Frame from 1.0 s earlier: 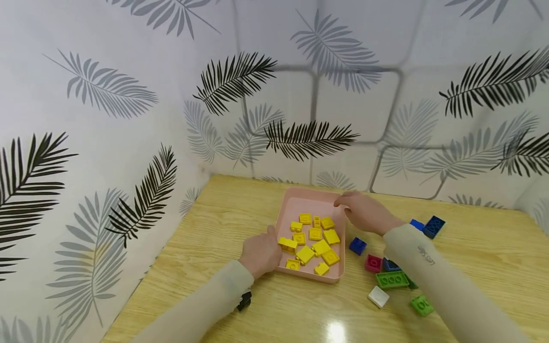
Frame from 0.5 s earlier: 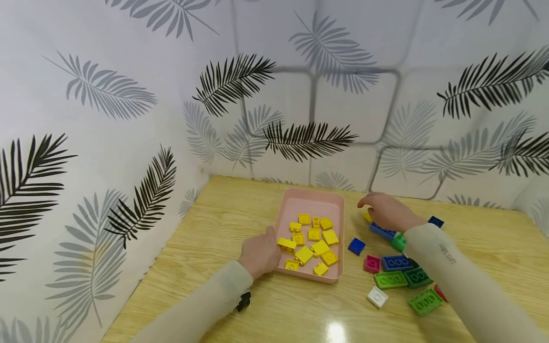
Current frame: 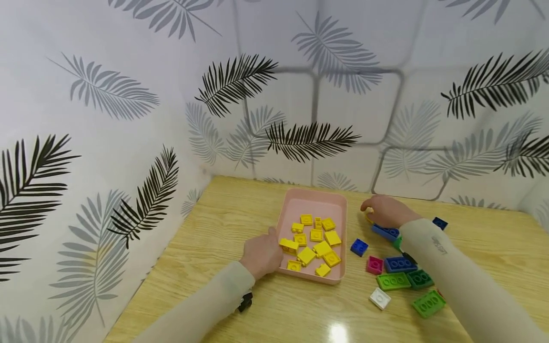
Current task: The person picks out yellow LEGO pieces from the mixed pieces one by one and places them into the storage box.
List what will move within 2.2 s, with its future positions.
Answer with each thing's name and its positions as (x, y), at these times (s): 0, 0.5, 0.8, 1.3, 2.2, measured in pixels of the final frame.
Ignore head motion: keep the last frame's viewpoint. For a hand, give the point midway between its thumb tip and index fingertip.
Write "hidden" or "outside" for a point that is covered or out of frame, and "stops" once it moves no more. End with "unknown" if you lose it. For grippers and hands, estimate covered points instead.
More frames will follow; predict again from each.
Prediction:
small yellow LEGO brick: (370, 215) (367, 215) (360, 209) (324, 209) (291, 212)
right hand: (358, 211) (358, 214) (350, 210) (316, 210) (287, 215)

